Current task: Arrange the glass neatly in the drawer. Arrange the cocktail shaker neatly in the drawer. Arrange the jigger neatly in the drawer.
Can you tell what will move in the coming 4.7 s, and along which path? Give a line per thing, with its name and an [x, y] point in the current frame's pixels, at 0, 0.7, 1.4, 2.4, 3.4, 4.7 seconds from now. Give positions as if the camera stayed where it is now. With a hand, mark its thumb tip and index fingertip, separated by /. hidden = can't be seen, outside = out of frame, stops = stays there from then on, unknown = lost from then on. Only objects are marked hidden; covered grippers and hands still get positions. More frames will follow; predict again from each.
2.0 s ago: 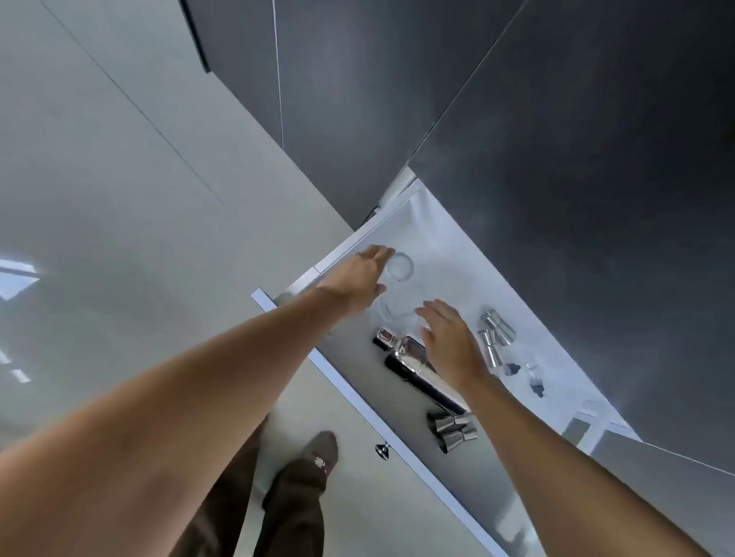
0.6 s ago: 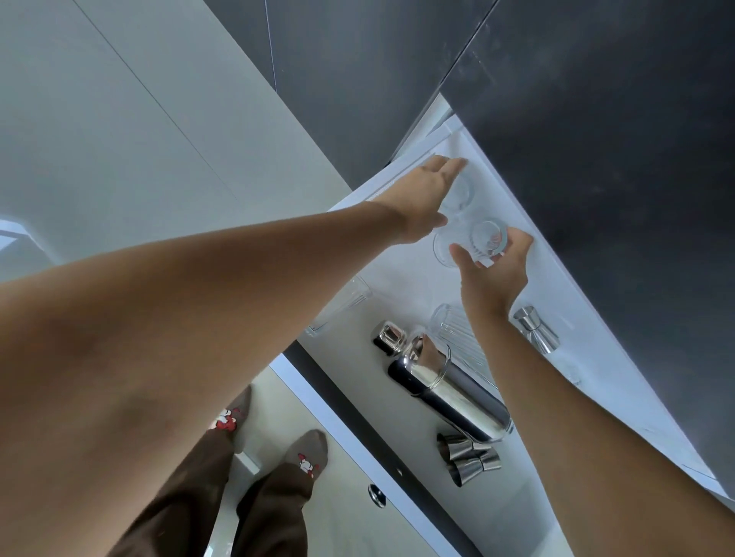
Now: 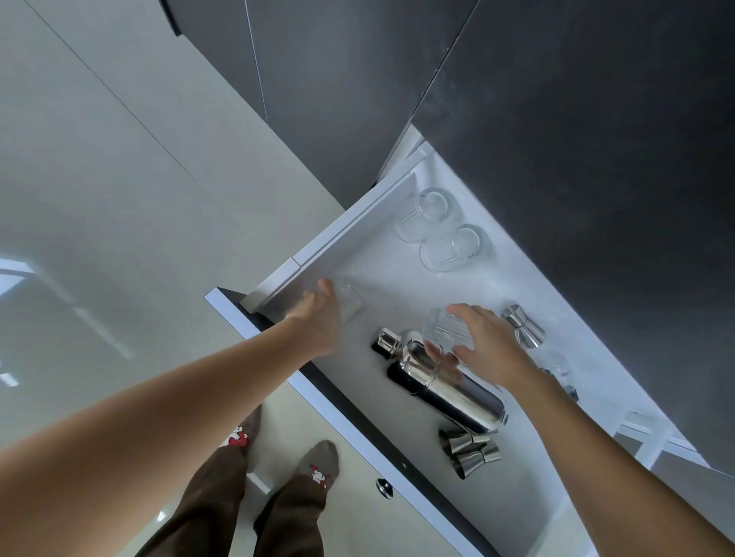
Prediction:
clear ribbed glass: [449, 330] [437, 290] [426, 277] stops
clear ribbed glass with sticker: [342, 301] [372, 271] [406, 238] stops
steel cocktail shaker: [442, 381] [442, 381] [442, 381] [385, 360] [417, 336] [417, 336]
steel jigger: [514, 349] [514, 349] [514, 349] [514, 349] [523, 352] [549, 385]
steel jigger: [464, 440] [464, 440] [464, 440] [464, 440] [464, 440] [476, 316]
left hand: [323, 332]/[318, 286] [380, 272]/[377, 232] [392, 267]/[403, 210] [363, 318]/[367, 307] [507, 329]/[518, 313] [463, 324]/[474, 298]
right hand: [457, 349]/[447, 309] [420, 305]/[449, 273] [406, 291]/[452, 265] [410, 359]/[420, 347] [512, 371]/[519, 352] [551, 356]/[541, 329]

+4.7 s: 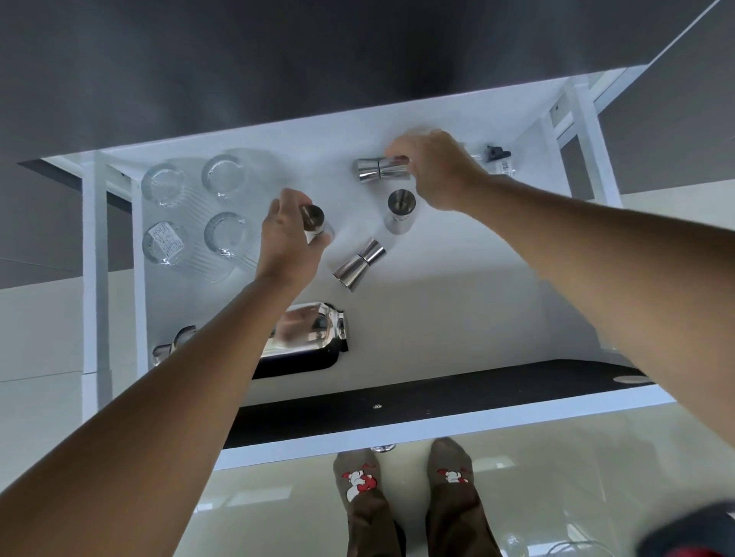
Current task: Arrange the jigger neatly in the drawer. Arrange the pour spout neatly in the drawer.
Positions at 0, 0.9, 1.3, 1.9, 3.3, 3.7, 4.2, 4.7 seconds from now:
steel jigger: [382, 169] [411, 185] [439, 212] [398, 223] [367, 216] stops
steel jigger: [314, 219] [306, 203] stops
steel jigger: [359, 264] [323, 232] [355, 237] [314, 242] [330, 225] stops
clear pour spout with black tip: [487, 153] [487, 153] [487, 153] [487, 153] [487, 153] [486, 173] [435, 191] [446, 191]
clear pour spout with black tip: [496, 169] [496, 169] [496, 169] [496, 169] [493, 211] [533, 203] [489, 186] [477, 184]
left hand: [324, 235]/[306, 206] [346, 252]/[349, 212] [346, 248]/[341, 226] [328, 249]/[278, 198] [443, 184]/[466, 140] [470, 180]/[471, 163] [445, 206]/[441, 193] [438, 263]/[403, 215]
right hand: [424, 164]/[393, 155] [421, 192]/[428, 176] [425, 229]/[443, 216] [391, 244]/[390, 206] [501, 225]/[504, 205] [509, 226]/[522, 218] [474, 205]/[484, 189] [478, 254]/[501, 220]

